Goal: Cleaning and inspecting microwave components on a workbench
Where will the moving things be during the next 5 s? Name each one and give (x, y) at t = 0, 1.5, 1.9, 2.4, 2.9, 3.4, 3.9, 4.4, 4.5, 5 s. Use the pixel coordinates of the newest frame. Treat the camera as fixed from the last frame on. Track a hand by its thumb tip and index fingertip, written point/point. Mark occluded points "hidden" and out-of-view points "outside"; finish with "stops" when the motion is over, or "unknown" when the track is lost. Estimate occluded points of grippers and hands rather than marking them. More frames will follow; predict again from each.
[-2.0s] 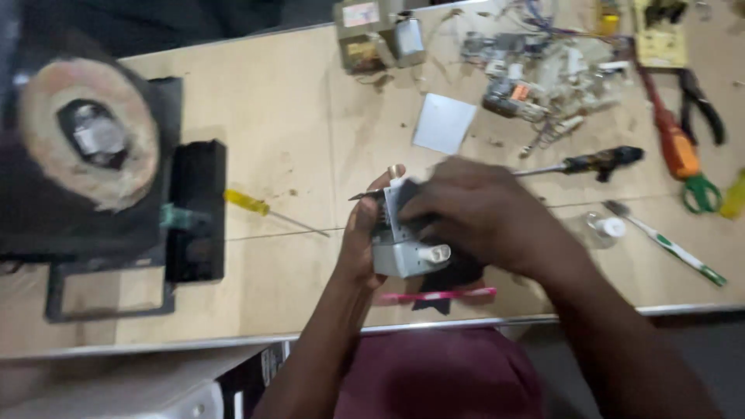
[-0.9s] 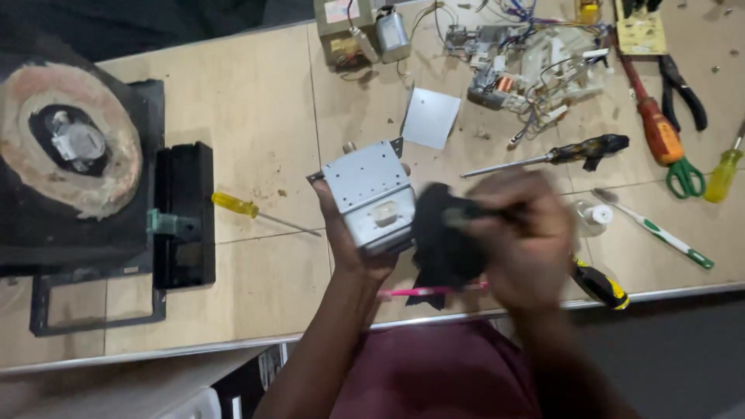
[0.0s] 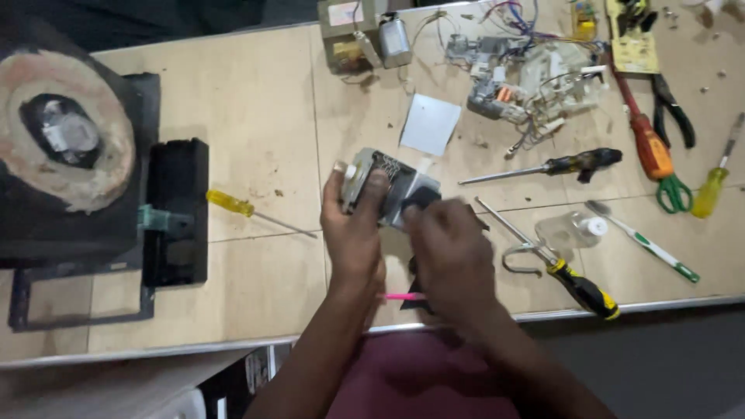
silver metal magnetron: (390, 189) (423, 168) (385, 204) (377, 192) (391, 182) (382, 178) (386, 217) (378, 210) (381, 202) (394, 185)
black cleaning cloth: (421, 227) (437, 268) (444, 278) (425, 237) (439, 240) (510, 225) (475, 234) (452, 241) (443, 260) (443, 260)
left hand: (386, 172)/(346, 160) (369, 238)/(350, 159) (364, 246)/(386, 150) (375, 216)/(383, 176) (392, 198)/(389, 174) (358, 204)/(388, 160) (349, 195)/(391, 203) (360, 173)/(392, 199) (368, 156)/(407, 193) (377, 134)/(391, 147)
right hand: (409, 218)/(409, 207) (462, 197)/(443, 192) (439, 217)/(422, 200) (418, 232)/(417, 195) (426, 205)/(423, 195) (587, 188)/(586, 170) (490, 183)/(504, 160) (430, 224)/(428, 165) (419, 237)/(406, 152) (414, 211)/(395, 144)

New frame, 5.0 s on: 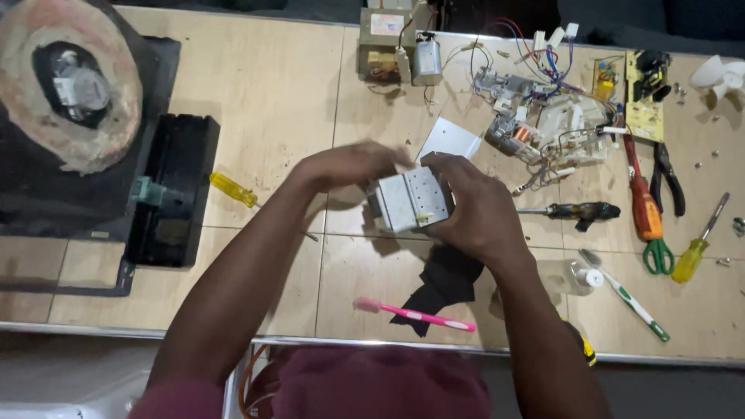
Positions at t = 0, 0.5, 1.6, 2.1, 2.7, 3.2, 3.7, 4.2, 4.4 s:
silver metal magnetron: (411, 199) (399, 184) (400, 186) (424, 179) (452, 186) (393, 167) (425, 175) (419, 155) (428, 160)
black cleaning cloth: (445, 279) (445, 279) (425, 257) (458, 273) (458, 273) (442, 276) (385, 223) (397, 219) (393, 223)
left hand: (406, 147)/(411, 161) (395, 228)/(394, 155) (399, 222)/(395, 157) (406, 201)/(409, 200) (416, 236)/(412, 135) (387, 206)/(348, 139) (396, 202)/(389, 163) (407, 208)/(381, 156) (392, 218)/(378, 157)
right hand: (425, 227)/(420, 159) (407, 218)/(426, 140) (424, 245)/(428, 245) (438, 250)/(470, 133) (447, 228)/(480, 149) (448, 271)/(459, 235) (421, 194)/(420, 163) (409, 181)/(410, 170) (402, 188)/(406, 167)

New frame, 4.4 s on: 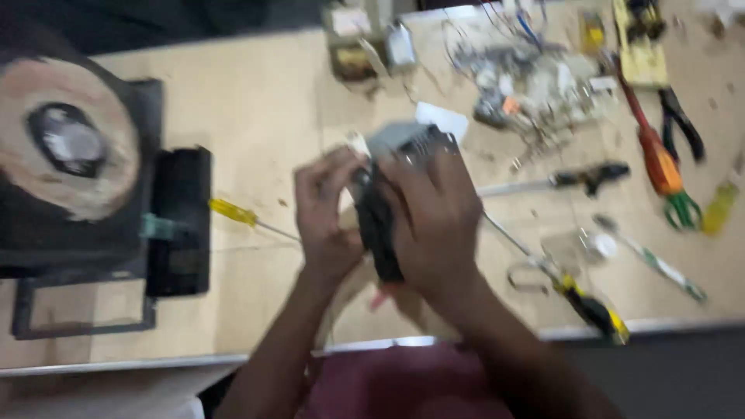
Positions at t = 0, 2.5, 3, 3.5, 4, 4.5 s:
silver metal magnetron: (405, 154) (386, 176) (390, 177) (400, 179) (436, 169) outside
black cleaning cloth: (377, 223) outside (654, 279) stops
left hand: (377, 218)/(356, 160) (387, 215)/(341, 155) (391, 211)/(354, 159) (408, 208)/(365, 158) (440, 207)/(402, 139) outside
right hand: (375, 187)/(379, 165) outside (744, 269)/outside outside outside outside

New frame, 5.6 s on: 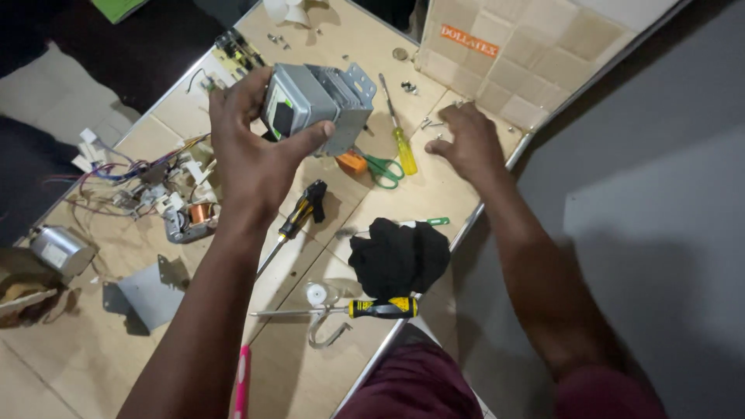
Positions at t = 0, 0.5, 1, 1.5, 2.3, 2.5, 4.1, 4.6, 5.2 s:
silver metal magnetron: (319, 109) (318, 121) (457, 146) (497, 161) (473, 157) (473, 155) hidden (376, 280) (376, 280)
black cleaning cloth: (398, 258) (398, 258) (398, 258) (398, 258) (398, 258) (398, 258) (453, 184) (419, 273) outside
curved metal clamp bracket: (326, 329) (326, 329) (326, 329) (326, 329) (326, 329) (326, 329) (326, 329) (325, 348) outside
left hand: (323, 126)/(272, 71) (323, 143)/(275, 88) (448, 181)/(443, 95) (492, 154)/(459, 133) (467, 160)/(442, 173) (460, 159)/(442, 172) outside/(273, 411) (324, 367)/(317, 363) outside
right hand: (425, 149)/(439, 115) (437, 134)/(447, 118) (466, 216)/(495, 106) (530, 148)/(523, 132) (486, 126)/(477, 136) (488, 119)/(476, 128) (516, 187)/(515, 158) unknown

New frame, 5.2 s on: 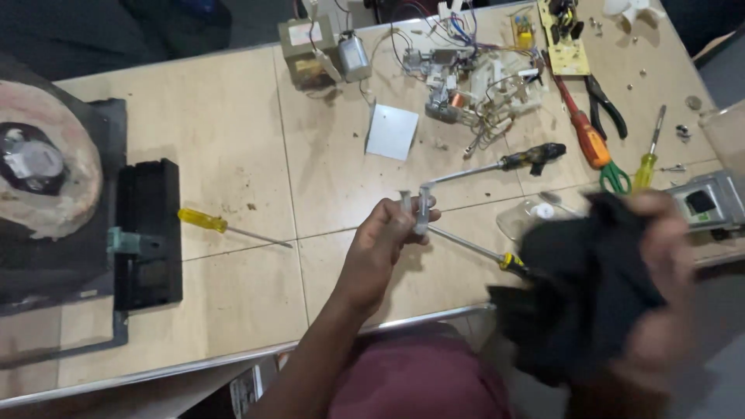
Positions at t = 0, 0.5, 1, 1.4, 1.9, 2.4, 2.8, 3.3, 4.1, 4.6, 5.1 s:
black cleaning cloth: (576, 289) (443, 214) (373, 244) (365, 272) (390, 240) (387, 234) (369, 208) (371, 235) (372, 224) (435, 219) (393, 223)
curved metal clamp bracket: (417, 209) (345, 202) (307, 220) (281, 224) (355, 233) (362, 206) (356, 215) (347, 191) (303, 190) (298, 178) (321, 194)
left hand: (408, 213)/(409, 224) (341, 216)/(341, 182) (323, 253)/(329, 259) (252, 258)/(288, 255) (345, 244)/(361, 248) (360, 232)/(374, 219) (351, 237)/(345, 246) (343, 230)/(345, 230) (338, 220)/(317, 205) (315, 183)/(306, 183) (319, 217)/(342, 218)
right hand: (698, 223)/(648, 193) (461, 187)/(474, 153) (374, 225)/(385, 201) (366, 248)/(364, 239) (389, 213)/(396, 187) (360, 223)/(355, 215) (350, 200)/(342, 194) (351, 216)/(347, 212) (381, 227)/(369, 148) (495, 206)/(442, 165) (409, 197)/(432, 153)

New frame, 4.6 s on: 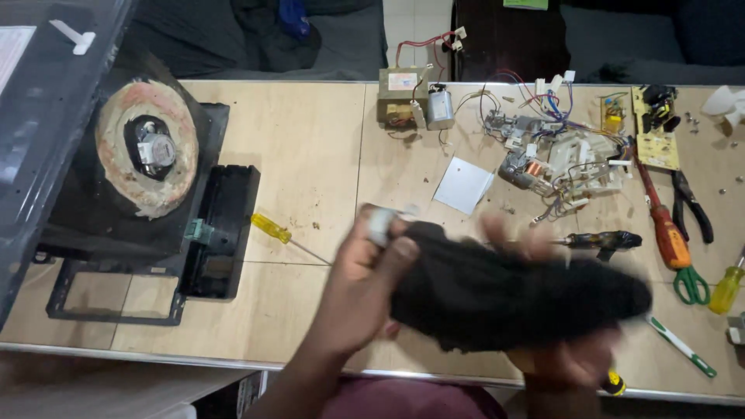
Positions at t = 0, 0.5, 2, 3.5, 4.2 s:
black cleaning cloth: (512, 297) (466, 289) (458, 259) (439, 322) (403, 299)
curved metal clamp bracket: (384, 225) (404, 245) (428, 267) (380, 260) (369, 271)
left hand: (407, 239)/(397, 235) (414, 277)/(424, 276) (420, 306)/(432, 272) (369, 285)/(387, 280) (372, 283)/(384, 246)
right hand: (588, 308)/(534, 251) (499, 276)/(524, 235) (490, 226)/(496, 245) (439, 311)/(424, 286) (391, 300)/(392, 247)

